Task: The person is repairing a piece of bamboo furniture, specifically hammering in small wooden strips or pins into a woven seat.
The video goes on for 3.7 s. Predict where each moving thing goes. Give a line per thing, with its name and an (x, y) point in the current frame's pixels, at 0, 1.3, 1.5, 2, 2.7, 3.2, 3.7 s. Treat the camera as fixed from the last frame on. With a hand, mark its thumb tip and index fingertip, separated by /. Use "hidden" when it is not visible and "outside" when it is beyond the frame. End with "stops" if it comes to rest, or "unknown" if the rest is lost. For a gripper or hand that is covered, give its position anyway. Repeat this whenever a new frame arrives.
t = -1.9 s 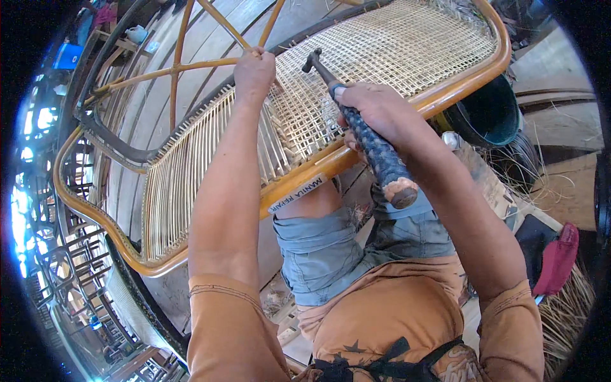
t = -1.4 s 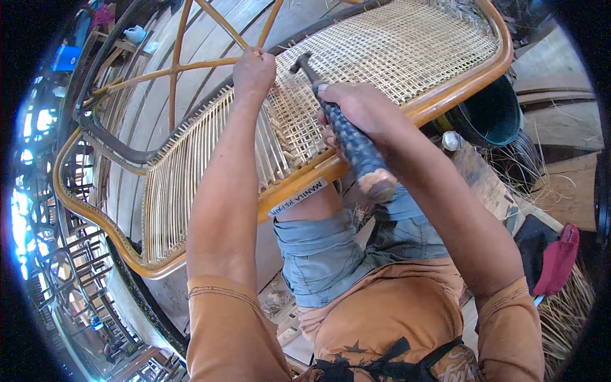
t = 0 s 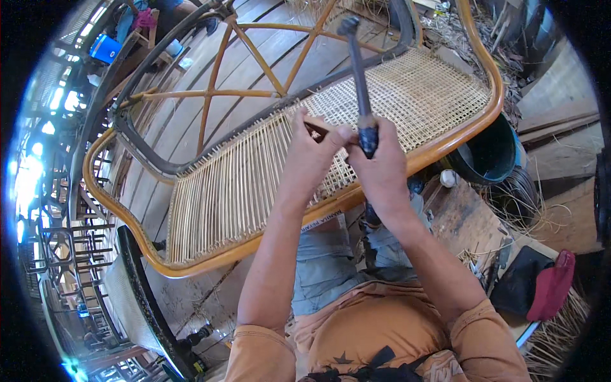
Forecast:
hammer with blue-black wrapped handle: (366, 119) (374, 182) (370, 178) (363, 183) (452, 281) (460, 325) (451, 321)
toothed wooden comb block: (322, 129) (311, 123) (313, 123) (311, 129) (416, 223) (458, 261) (444, 276)
left hand: (349, 128)/(308, 113) (316, 113)/(308, 107) (316, 111)/(309, 105) (313, 110)/(310, 108) (419, 202)/(414, 186) (462, 260)/(465, 252) (446, 270)/(451, 252)
right hand: (355, 145)/(367, 124) (366, 161)/(368, 179) (362, 156)/(364, 176) (346, 161)/(354, 177) (446, 299)/(454, 292) (448, 334)/(456, 332) (438, 328)/(454, 324)

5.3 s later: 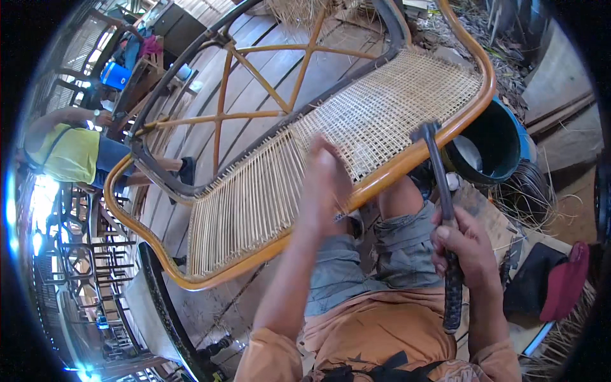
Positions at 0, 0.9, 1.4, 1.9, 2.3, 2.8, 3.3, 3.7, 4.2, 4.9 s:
hammer with blue-black wrapped handle: (449, 224) (352, 164) (356, 165) (353, 155) (358, 157) (348, 131) (348, 144) (340, 144) (338, 144) (348, 156)
toothed wooden comb block: (336, 177) (297, 121) (302, 121) (299, 122) (300, 128) (311, 105) (294, 116) (296, 115) (300, 118) (300, 127)
left hand: (329, 144)/(335, 140) (313, 119)/(295, 107) (318, 121)/(297, 107) (308, 116)/(292, 105) (289, 116)/(284, 105) (325, 99)/(299, 78) (305, 117)/(289, 101) (305, 114)/(289, 99) (300, 106)/(290, 97) (300, 114)/(294, 107)
right hand: (441, 230)/(436, 222) (337, 144)/(339, 156) (340, 144)/(344, 160) (335, 135)/(333, 148) (341, 144)/(347, 156) (326, 108)/(327, 116) (332, 126)/(334, 129) (325, 138)/(330, 134) (325, 135)/(330, 138) (340, 152)/(342, 157)

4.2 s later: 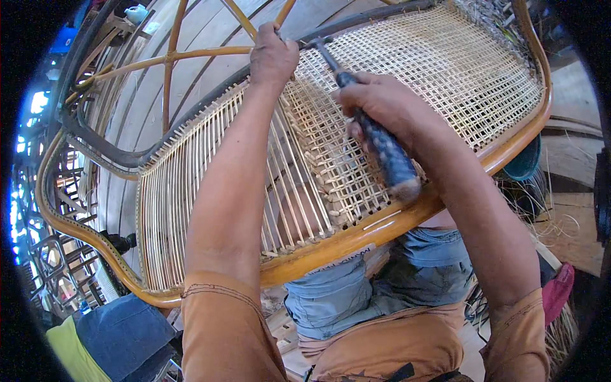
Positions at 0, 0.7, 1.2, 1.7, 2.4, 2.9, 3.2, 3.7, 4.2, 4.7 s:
hammer with blue-black wrapped handle: (361, 110) (389, 141) (375, 150) (412, 147) (414, 172) (428, 156) (434, 145) (433, 167) (462, 191) (448, 186)
toothed wooden comb block: (286, 57) (289, 71) (298, 69) (286, 74) (284, 88) (307, 79) (317, 79) (311, 82) (280, 88) (284, 82)
left hand: (289, 40)/(274, 27) (291, 52)/(281, 41) (297, 46)/(287, 35) (282, 50)/(279, 39) (278, 63)/(274, 53) (317, 48)/(299, 36) (325, 50)/(308, 40) (312, 53)/(300, 42) (251, 73)/(271, 33) (279, 58)/(276, 39)
right hand: (341, 92)/(347, 98) (380, 136)/(375, 140) (362, 137)/(362, 147) (402, 149)/(396, 120) (409, 158)/(395, 128) (422, 125)/(413, 137) (429, 116)/(422, 138) (423, 145)/(414, 134) (460, 202)/(454, 161) (448, 190)/(437, 157)

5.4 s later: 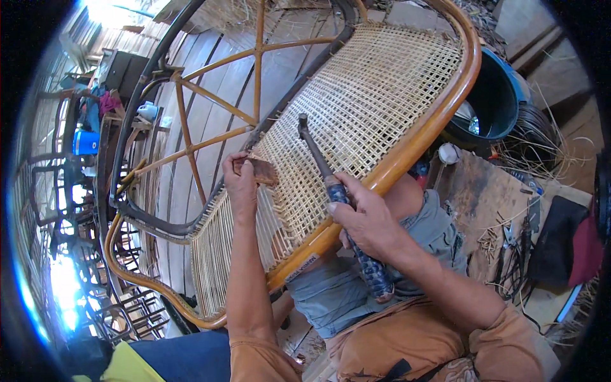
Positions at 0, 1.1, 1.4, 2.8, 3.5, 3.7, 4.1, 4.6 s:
hammer with blue-black wrapped handle: (341, 201) (340, 196) (337, 202) (313, 197) (313, 185) (310, 192) (308, 200) (326, 202)
toothed wooden comb block: (261, 172) (265, 168) (265, 161) (267, 155) (264, 152) (260, 154) (262, 159) (267, 164)
left hand: (249, 161)/(244, 152) (254, 153)/(247, 146) (259, 147)/(251, 141) (255, 140)/(250, 136) (254, 136)/(248, 131) (248, 137)/(242, 134) (251, 141)/(244, 138) (253, 145)/(247, 142)
right hand: (334, 205)/(329, 188) (333, 204)/(328, 189) (327, 194)/(323, 184) (295, 183)/(294, 190) (298, 168)/(298, 176) (294, 179)/(298, 187) (289, 184)/(292, 191) (302, 192)/(303, 180)

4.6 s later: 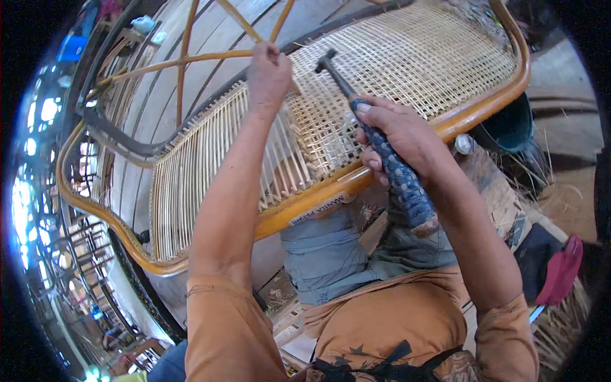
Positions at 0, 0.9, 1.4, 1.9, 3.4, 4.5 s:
hammer with blue-black wrapped handle: (374, 136) (399, 171) (387, 179) (384, 184) (392, 196) (414, 217)
toothed wooden comb block: (289, 82) (298, 91) (299, 94) (305, 97) (309, 105) (313, 119)
left hand: (282, 56)/(275, 51) (293, 64)/(286, 59) (292, 62)/(286, 55) (298, 64)/(292, 57) (301, 70)/(295, 65) (306, 85)/(299, 79)
right hand: (358, 112)/(347, 104) (392, 143)/(379, 141) (380, 146)/(369, 153) (380, 161)/(365, 155) (384, 160)/(377, 189) (412, 197)/(399, 209)

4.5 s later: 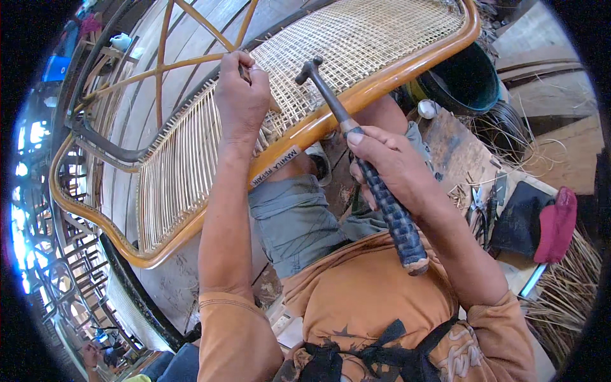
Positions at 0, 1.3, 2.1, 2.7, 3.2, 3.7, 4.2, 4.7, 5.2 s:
hammer with blue-black wrapped handle: (363, 160) (355, 170) (357, 143) (363, 132) (359, 138) (356, 150) (366, 145) (377, 138) (362, 152)
toothed wooden comb block: (264, 94) (266, 86) (261, 82) (266, 78) (266, 76) (267, 80) (264, 87) (263, 81) (270, 76)
left hand: (254, 66)/(248, 62) (271, 73)/(265, 65) (259, 68)/(255, 59) (260, 61)/(254, 52) (264, 57)/(257, 49) (261, 62)/(254, 55) (260, 67)/(252, 59) (261, 61)/(254, 54) (271, 66)/(265, 56)
right hand: (354, 138)/(348, 156) (348, 149)/(341, 165) (344, 124)/(338, 136) (346, 98)/(345, 120) (340, 112)/(343, 135) (346, 122)/(339, 137) (355, 123)/(357, 146) (368, 115)/(355, 128) (359, 126)/(345, 137)

